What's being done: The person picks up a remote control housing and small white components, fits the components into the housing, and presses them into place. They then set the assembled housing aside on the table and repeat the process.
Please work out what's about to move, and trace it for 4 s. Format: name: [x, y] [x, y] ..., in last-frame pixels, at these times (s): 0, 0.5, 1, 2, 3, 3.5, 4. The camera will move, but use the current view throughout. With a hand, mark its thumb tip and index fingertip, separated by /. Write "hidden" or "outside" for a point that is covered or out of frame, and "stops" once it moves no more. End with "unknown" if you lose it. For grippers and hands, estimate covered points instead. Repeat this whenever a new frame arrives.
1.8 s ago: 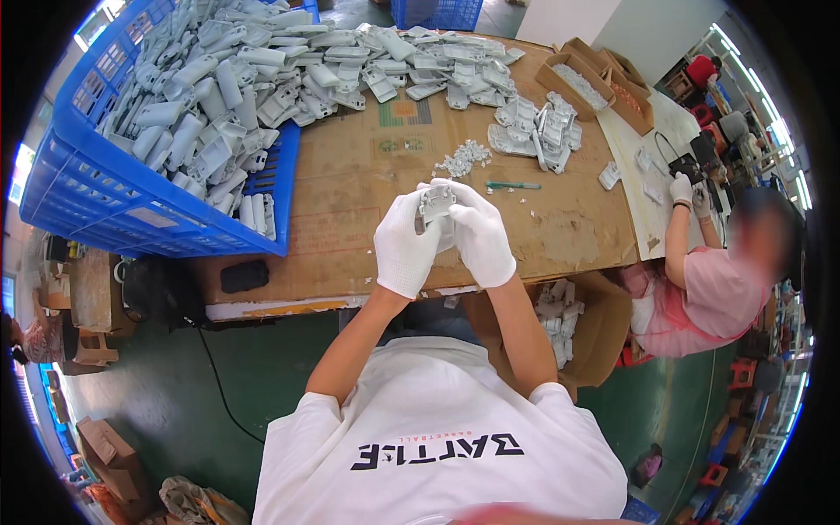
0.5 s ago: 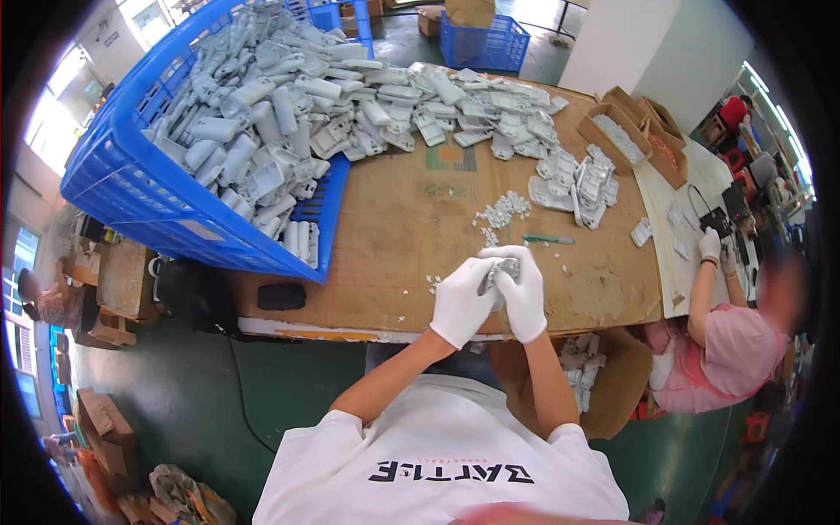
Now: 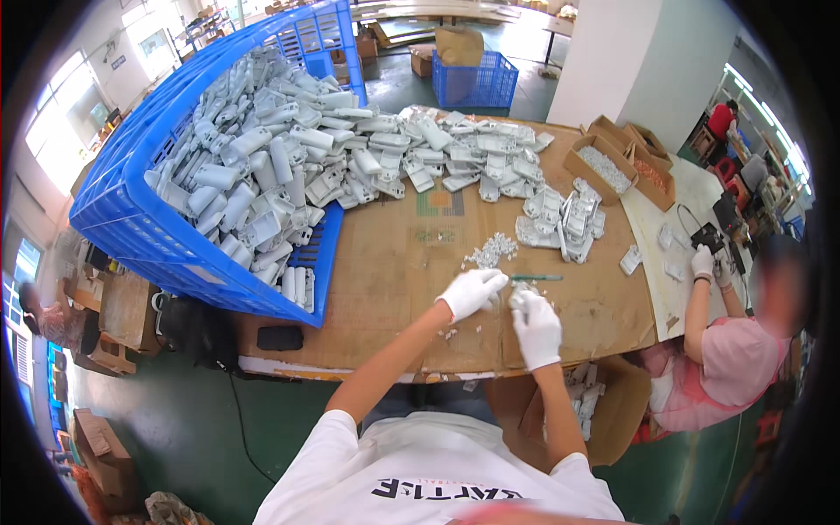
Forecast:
white remote control housing: [522, 298] [633, 262] [645, 264] stops
white remote control housing: hidden [366, 165] [418, 273] [423, 275] [446, 295] [446, 294] [445, 289]
left hand: [497, 275]/[499, 273] [384, 181]/[385, 180] [403, 259]/[398, 247] [428, 276]/[430, 265] [444, 299]/[449, 291] [444, 296]/[447, 284] [441, 296]/[438, 280]
right hand: [520, 310]/[524, 298] [630, 268]/[635, 255] [483, 278]/[482, 275] [491, 275]/[494, 268] [457, 286]/[459, 278] stops

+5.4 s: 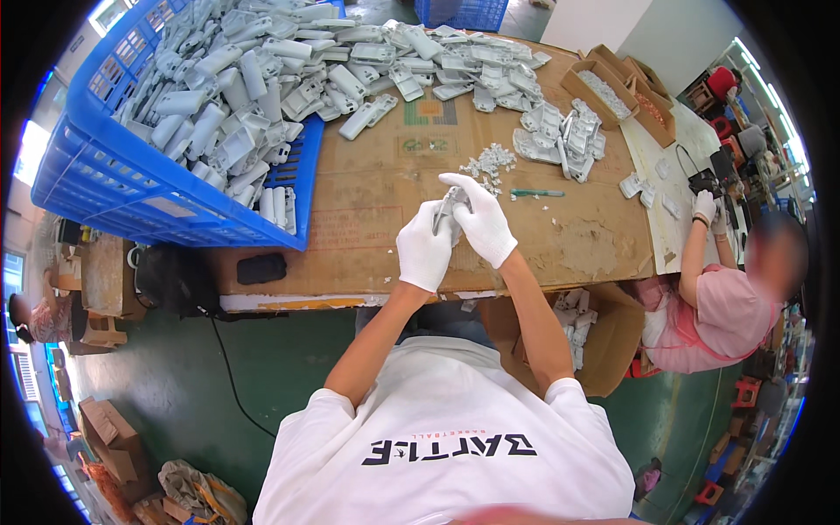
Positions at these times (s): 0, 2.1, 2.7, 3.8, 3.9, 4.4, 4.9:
white remote control housing: [449, 211] [536, 203] [598, 189] [636, 185] stops
white remote control housing: [367, 115] [367, 115] [367, 115] [362, 154] [365, 166] [385, 196] [426, 207]
left hand: [447, 217]/[445, 207] [527, 200]/[539, 199] [442, 166]/[433, 137] [365, 152]/[358, 165] [363, 167]/[368, 182] [385, 207]/[388, 196] [431, 223]/[429, 200]
right hand: [461, 208]/[444, 182] [517, 236]/[521, 222] [583, 207]/[587, 201] [493, 194]/[493, 195] [489, 195]/[489, 194] [492, 201]/[493, 197] [444, 213]/[443, 205]

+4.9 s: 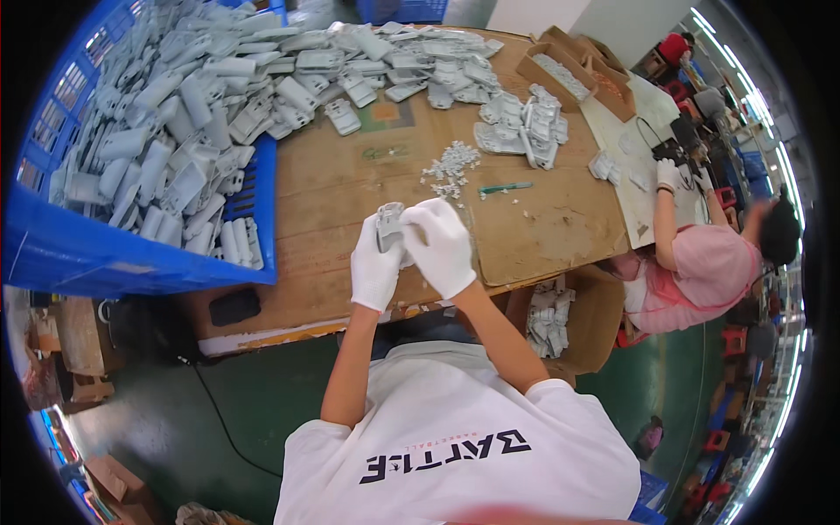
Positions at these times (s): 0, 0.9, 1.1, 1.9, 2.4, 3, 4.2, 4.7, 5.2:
white remote control housing: [391, 228] [402, 251] [404, 256] [418, 261] [415, 265] [423, 266] [414, 269] [415, 261] [422, 259]
left hand: [396, 239]/[391, 215] [407, 257]/[408, 249] [408, 261]/[408, 252] [420, 268]/[411, 248] [421, 267]/[412, 251] [423, 273]/[413, 272] [413, 272]/[403, 258] [412, 269]/[401, 253] [424, 265]/[412, 249]
right hand: [409, 229]/[407, 221] [408, 248]/[398, 235] [408, 252]/[400, 236] [424, 253]/[425, 246] [418, 255]/[421, 246] [425, 261]/[416, 252] [424, 261]/[418, 255] [418, 259]/[410, 251] [419, 253]/[416, 249]

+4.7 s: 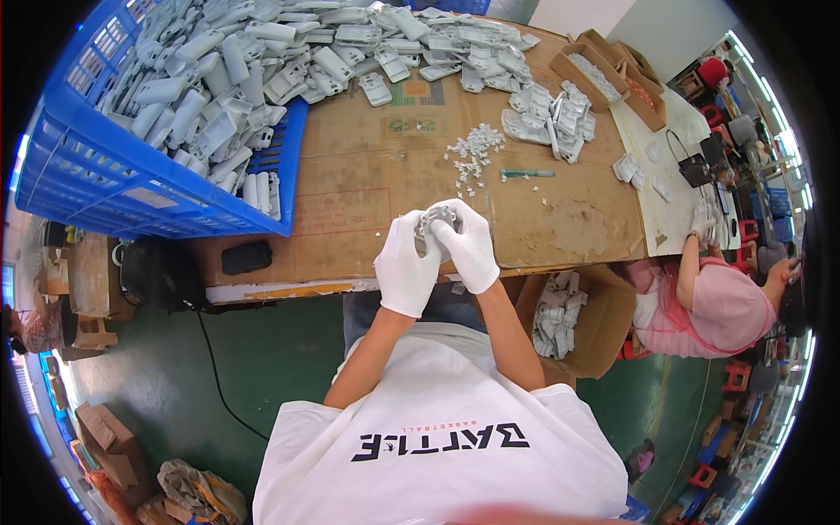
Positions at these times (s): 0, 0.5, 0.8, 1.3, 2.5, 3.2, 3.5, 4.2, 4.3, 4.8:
white remote control housing: [434, 223] [440, 224] [448, 221] [473, 191] [629, 169] stops
white remote control housing: hidden hidden hidden hidden [369, 129] [406, 159] [416, 165] [412, 162] [414, 162] [412, 153]
left hand: [431, 234]/[422, 216] [443, 233]/[434, 215] [446, 230]/[442, 215] [466, 196]/[460, 183] [373, 129]/[370, 119] [411, 161]/[403, 131] [421, 164]/[420, 150] [410, 165]/[407, 142] stops
right hand: [438, 225]/[431, 216] [440, 221]/[438, 217] [446, 222]/[442, 217] [461, 230]/[471, 215] [483, 165]/[479, 164] [502, 161]/[501, 161] [501, 158]/[501, 160] [419, 155]/[423, 156] [420, 152]/[424, 153] [418, 147]/[425, 150]

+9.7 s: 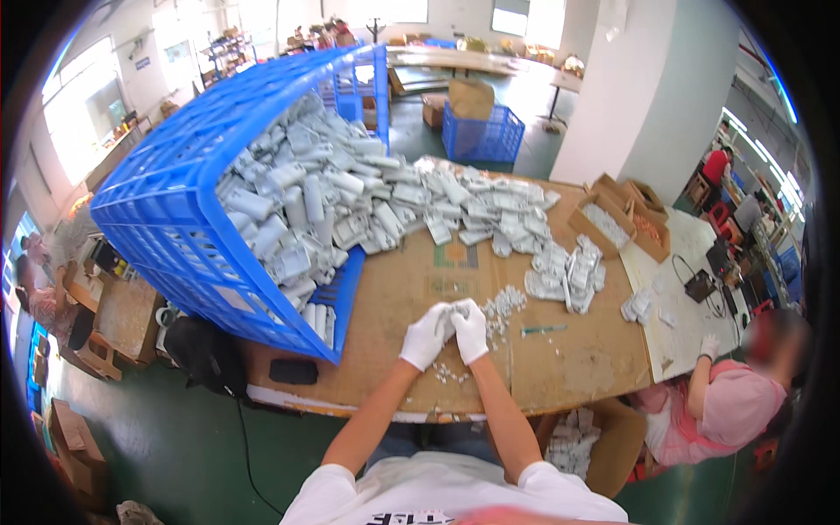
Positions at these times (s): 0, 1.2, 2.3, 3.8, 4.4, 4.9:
white remote control housing: [449, 319] [442, 315] [454, 297] [461, 294] [450, 291] [451, 292]
left hand: [442, 319]/[443, 307] [438, 312]/[439, 296] [449, 291]/[457, 284] [454, 287]/[461, 281] [448, 278]/[450, 277] [450, 279]/[452, 281]
right hand: [452, 315]/[449, 310] [452, 310]/[452, 299] [453, 310]/[459, 304] [459, 306]/[468, 296] [461, 309]/[464, 297] [455, 308]/[459, 299]

